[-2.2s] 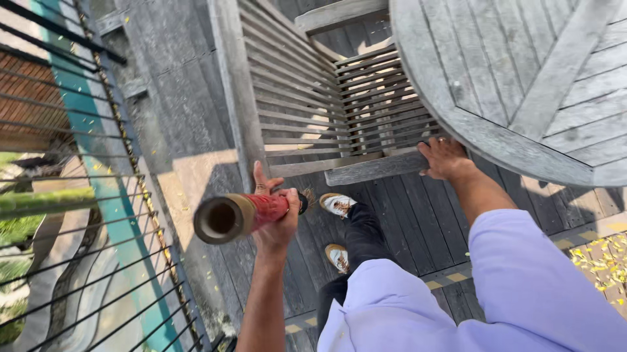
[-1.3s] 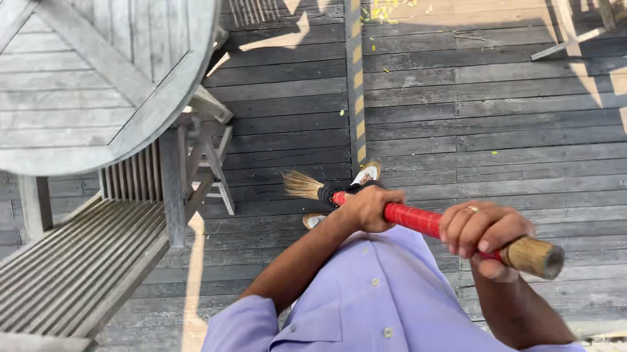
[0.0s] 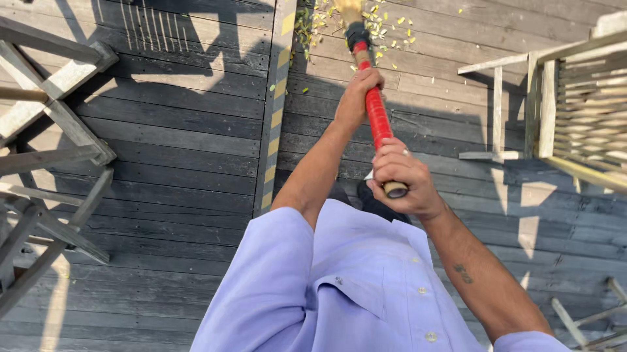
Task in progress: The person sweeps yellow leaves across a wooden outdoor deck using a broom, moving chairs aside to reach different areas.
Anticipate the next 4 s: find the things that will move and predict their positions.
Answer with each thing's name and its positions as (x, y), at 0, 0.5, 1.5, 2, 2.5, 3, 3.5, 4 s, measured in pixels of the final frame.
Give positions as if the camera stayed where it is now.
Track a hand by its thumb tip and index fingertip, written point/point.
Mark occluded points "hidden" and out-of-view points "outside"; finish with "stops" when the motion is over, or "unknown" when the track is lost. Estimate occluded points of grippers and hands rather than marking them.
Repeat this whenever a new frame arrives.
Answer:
straw broom with red handle: (372, 96) (393, 99) outside outside outside outside outside outside
pile of yellow leaves: (353, 27) (359, 5) (359, 5) outside outside outside outside outside
left hand: (384, 99)/(379, 91) (393, 115)/(390, 107) (441, 7)/outside outside outside outside outside (564, 37)/(576, 24)
right hand: (374, 185)/(387, 185) (475, 62)/(492, 52) outside outside outside outside outside outside

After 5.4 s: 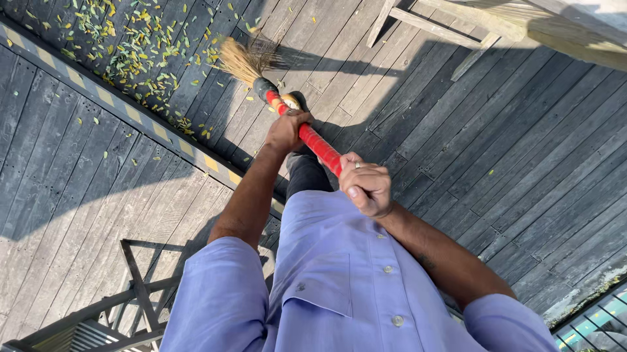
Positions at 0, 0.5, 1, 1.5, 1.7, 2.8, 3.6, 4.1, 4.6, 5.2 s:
straw broom with red handle: (305, 131) (345, 40) outside outside outside outside outside (167, 104) outside (79, 146)
pile of yellow leaves: (137, 54) (137, 54) (137, 54) (137, 54) (137, 54) (137, 54) outside outside outside outside
left hand: (313, 137)/(315, 124) (367, 70)/(369, 56) outside outside outside outside outside (205, 103)/(201, 105) outside (131, 124)/(124, 128)
right hand: (354, 187)/(359, 198) (313, 75)/(330, 101) outside outside outside outside unknown

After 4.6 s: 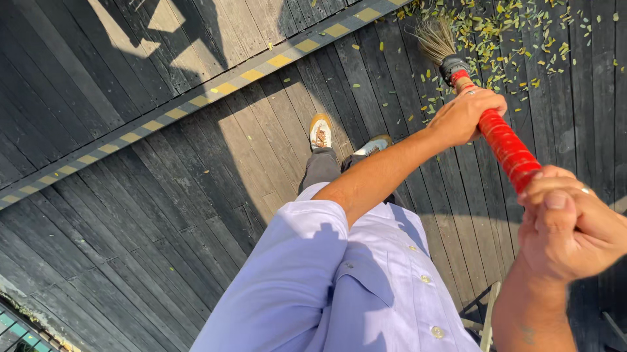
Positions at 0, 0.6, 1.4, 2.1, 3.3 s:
straw broom with red handle: (488, 120) (328, 127) (373, 165) (474, 185) (624, 64)
pile of yellow leaves: (495, 39) (517, 64) (517, 64) (517, 64) outside
left hand: (482, 132)/(495, 119) (333, 127)/(332, 122) (372, 167)/(376, 163) (445, 184)/(459, 182) (572, 79)/(581, 72)
right hand: (555, 192)/(533, 214) (433, 146)/(412, 172) (499, 197)/(475, 221) outside/(600, 302) outside

